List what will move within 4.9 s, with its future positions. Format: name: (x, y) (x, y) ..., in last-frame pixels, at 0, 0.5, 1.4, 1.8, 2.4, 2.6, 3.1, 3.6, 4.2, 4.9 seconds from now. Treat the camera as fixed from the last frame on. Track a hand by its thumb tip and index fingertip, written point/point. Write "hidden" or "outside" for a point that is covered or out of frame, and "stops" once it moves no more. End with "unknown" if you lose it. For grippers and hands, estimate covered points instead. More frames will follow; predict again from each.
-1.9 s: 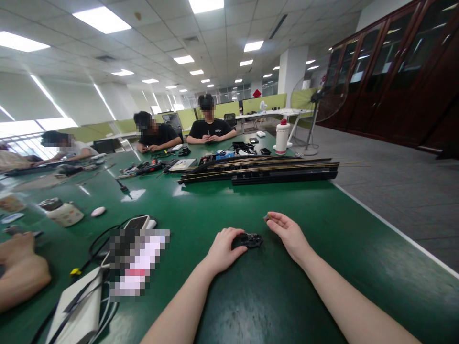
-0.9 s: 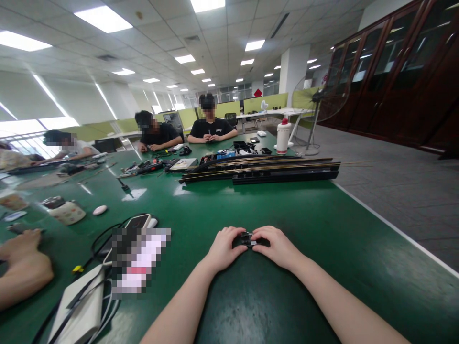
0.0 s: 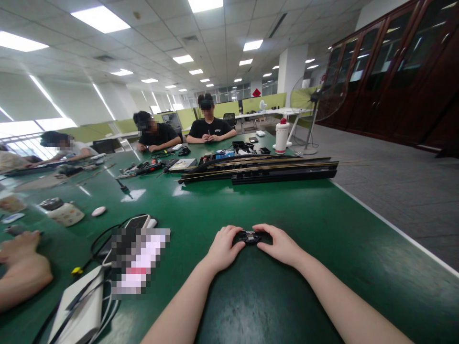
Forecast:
small green circuit board: (250, 235) (249, 235) (249, 234) (249, 234) (249, 236) (248, 236) (248, 236) (249, 234) (258, 223) (266, 218)
right hand: (261, 244)/(252, 229) (265, 239)/(253, 229) (264, 238)/(253, 232) (264, 238)/(253, 231) (256, 236)/(251, 233) (255, 246)/(250, 238) (254, 246)/(250, 240) (254, 240)/(251, 235) (258, 228)/(258, 222) (268, 217)/(268, 213)

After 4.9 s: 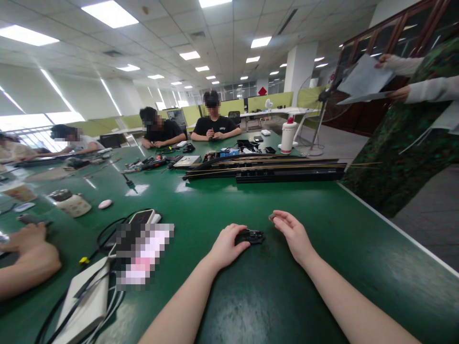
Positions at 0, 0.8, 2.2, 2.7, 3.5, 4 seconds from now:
small green circuit board: (272, 218) (271, 219) (253, 234) stops
right hand: (274, 217)/(273, 213) (274, 217)/(272, 213) (258, 241)/(252, 236) (255, 242)/(251, 237) (267, 227)/(259, 224) (273, 227)/(264, 222)

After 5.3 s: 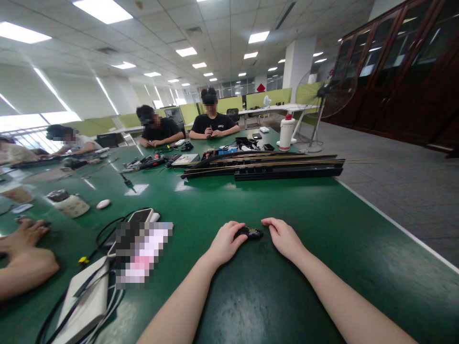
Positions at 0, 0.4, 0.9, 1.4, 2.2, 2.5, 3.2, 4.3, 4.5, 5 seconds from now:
small green circuit board: (252, 230) (253, 230) (253, 232) (251, 231) (253, 229) (257, 224) (265, 217) stops
right hand: (271, 225)/(261, 223) (271, 224)/(261, 222) (264, 226)/(257, 222) (256, 241)/(251, 235) (259, 231)/(256, 224) (260, 227)/(259, 220) (265, 220)/(265, 215) stops

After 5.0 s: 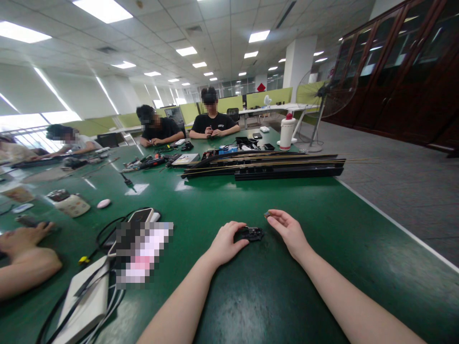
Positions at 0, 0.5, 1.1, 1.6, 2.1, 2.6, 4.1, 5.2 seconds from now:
small green circuit board: (267, 215) (267, 215) (267, 215) (267, 215) (261, 219) (252, 229) stops
right hand: (267, 218)/(268, 213) (267, 218)/(268, 213) (267, 218)/(268, 213) (267, 218)/(268, 213) (262, 223)/(262, 217) (257, 234)/(253, 228) (261, 237)/(254, 224) (266, 229)/(257, 223)

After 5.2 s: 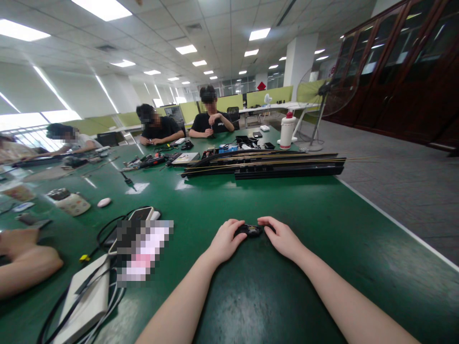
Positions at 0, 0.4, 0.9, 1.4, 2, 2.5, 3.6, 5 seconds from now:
small green circuit board: (252, 228) (252, 228) (252, 229) (250, 229) (250, 230) (252, 229) (266, 213) (265, 215)
right hand: (266, 227)/(256, 222) (266, 227)/(257, 222) (263, 228)/(255, 225) (256, 240)/(251, 232) (256, 242)/(251, 235) (258, 233)/(254, 227) (267, 216)/(267, 211) (266, 217)/(266, 211)

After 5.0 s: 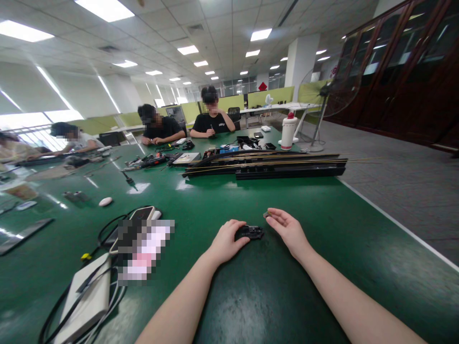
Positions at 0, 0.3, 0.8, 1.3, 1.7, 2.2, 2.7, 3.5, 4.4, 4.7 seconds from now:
small green circuit board: (266, 215) (257, 224) (251, 229) (253, 230) (252, 229) (253, 229) (252, 230) (251, 230) (257, 224) (262, 219)
right hand: (267, 218)/(267, 211) (259, 228)/(257, 221) (255, 240)/(250, 233) (259, 238)/(253, 226) (260, 238)/(253, 225) (259, 239)/(253, 226) (258, 241)/(252, 230) (257, 242)/(253, 236) (260, 228)/(259, 221) (262, 224)/(261, 216)

